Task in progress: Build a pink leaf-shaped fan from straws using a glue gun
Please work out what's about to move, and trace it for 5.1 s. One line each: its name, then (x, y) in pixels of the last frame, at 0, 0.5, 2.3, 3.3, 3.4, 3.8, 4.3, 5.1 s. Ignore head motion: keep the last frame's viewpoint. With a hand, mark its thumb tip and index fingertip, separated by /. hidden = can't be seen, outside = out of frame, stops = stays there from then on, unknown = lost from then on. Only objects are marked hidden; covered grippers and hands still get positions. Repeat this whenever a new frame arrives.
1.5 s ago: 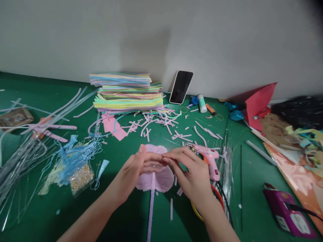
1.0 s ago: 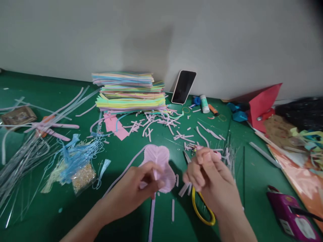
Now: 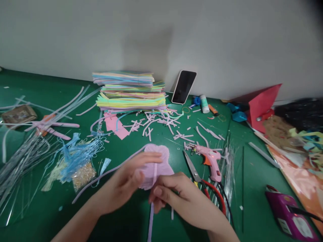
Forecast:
left hand: (149, 175)/(160, 170) (104, 150)/(107, 155) (101, 135)/(100, 130) (113, 143)/(114, 136) (134, 161)/(134, 152) (139, 157)/(138, 158) unknown
right hand: (154, 184)/(147, 204) (204, 160)/(187, 152) (189, 158)/(190, 160) (175, 164)/(170, 162) (171, 164)/(166, 162) (163, 165)/(157, 165) (162, 166)/(157, 165) (163, 162)/(171, 155)

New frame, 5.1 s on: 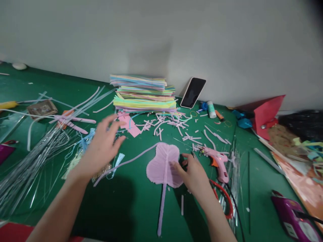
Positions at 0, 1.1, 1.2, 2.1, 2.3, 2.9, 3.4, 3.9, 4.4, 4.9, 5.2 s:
pink leaf-shaped fan: (166, 166) (184, 157) (183, 158) (185, 159) (184, 157) (183, 159) (181, 168) (178, 162) (175, 165) (179, 163) (178, 161)
right hand: (174, 160)/(181, 155) (201, 152)/(200, 149) (200, 154)/(198, 151) (191, 138)/(190, 141) (189, 137)/(188, 140) (187, 139)/(185, 143) (192, 145)/(188, 147) (197, 134)/(195, 136) (192, 142)/(184, 145) (195, 140)/(188, 140) (193, 138)/(189, 142)

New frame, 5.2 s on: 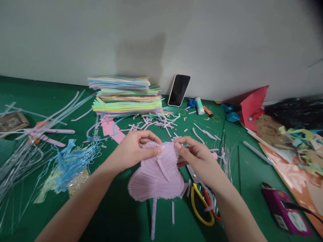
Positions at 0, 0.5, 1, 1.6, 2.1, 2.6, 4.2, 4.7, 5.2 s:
pink leaf-shaped fan: (157, 173) (155, 162) (149, 153) (143, 159) (146, 163) (145, 166) stops
long pink pipe cleaner: hidden hidden hidden hidden hidden hidden hidden (189, 175) (181, 169)
left hand: (163, 151)/(162, 145) (151, 131)/(152, 135) (144, 131)/(151, 128) (133, 148)/(139, 147) (139, 155)/(141, 160) (131, 159)/(132, 161) (161, 135)/(160, 102) (136, 148)/(139, 138) (153, 142)/(154, 143)
right hand: (174, 144)/(173, 147) (165, 147)/(160, 146) (162, 158)/(159, 158) (167, 98)/(167, 99) unknown

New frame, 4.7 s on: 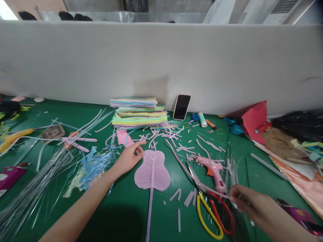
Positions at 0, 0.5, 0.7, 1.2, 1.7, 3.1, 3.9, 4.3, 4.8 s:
pink leaf-shaped fan: (152, 171) (152, 171) (153, 171) (154, 175) (159, 178) (156, 170) (162, 180) (170, 174) (181, 164)
long pink pipe cleaner: (194, 182) (186, 176) (202, 195) (209, 176) (212, 167) (174, 179) (163, 132) stops
left hand: (146, 153)/(149, 145) (160, 149)/(162, 151) (155, 151)/(156, 148) (157, 163)/(156, 154) (163, 157)/(163, 159) (156, 145)/(155, 151) (161, 157)/(162, 155) (157, 157)/(158, 156) (152, 146)/(154, 143)
right hand: (232, 195)/(236, 204) (203, 193)/(196, 188) (168, 161)/(166, 158) (169, 151)/(167, 154) (172, 149)/(170, 150) (171, 152)/(170, 150) (169, 168)/(168, 162) (181, 165)/(179, 162) (186, 150)/(180, 147)

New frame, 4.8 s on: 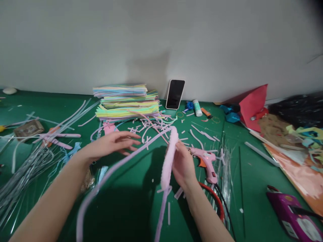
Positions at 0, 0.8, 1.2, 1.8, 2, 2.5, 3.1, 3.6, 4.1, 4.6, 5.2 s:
pink leaf-shaped fan: (169, 160) (145, 172) (149, 167) (147, 164) (148, 161) (152, 160) (161, 166) stops
pink hot glue gun: (207, 160) (207, 160) (207, 160) (205, 157) (205, 157) (206, 161) (191, 150) stops
left hand: (135, 143)/(141, 138) (157, 144)/(154, 148) (157, 141)/(156, 144) (154, 138)/(152, 142) (152, 136)/(152, 139) (150, 132)/(149, 135) (158, 136)/(156, 145) stops
right hand: (176, 145)/(169, 141) (177, 153)/(176, 150) (175, 146)/(174, 144) (199, 162)/(213, 159) (198, 161)/(209, 163) (195, 164)/(203, 173) (180, 156)/(188, 165) (179, 155)/(187, 164) (180, 155)/(187, 164) (181, 157)/(188, 165) (181, 157)/(189, 166)

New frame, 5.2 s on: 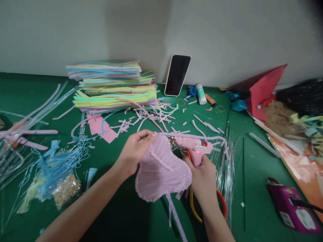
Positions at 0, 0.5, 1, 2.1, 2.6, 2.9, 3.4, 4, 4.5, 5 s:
pink leaf-shaped fan: (161, 169) (161, 168) (162, 167) (161, 165) stops
pink hot glue gun: (195, 148) (196, 148) (198, 149) (199, 152) stops
left hand: (158, 133)/(155, 142) (158, 133)/(154, 142) (158, 133)/(155, 142) (155, 132)/(154, 140) (155, 131)/(153, 140) stops
right hand: (184, 155)/(194, 165) (185, 155)/(192, 164) (186, 158)/(190, 165) (188, 158)/(195, 169) (187, 160)/(193, 169) (188, 160)/(194, 169) (189, 163)/(199, 174) (188, 164)/(197, 173) (189, 161)/(198, 171) (188, 160)/(197, 171)

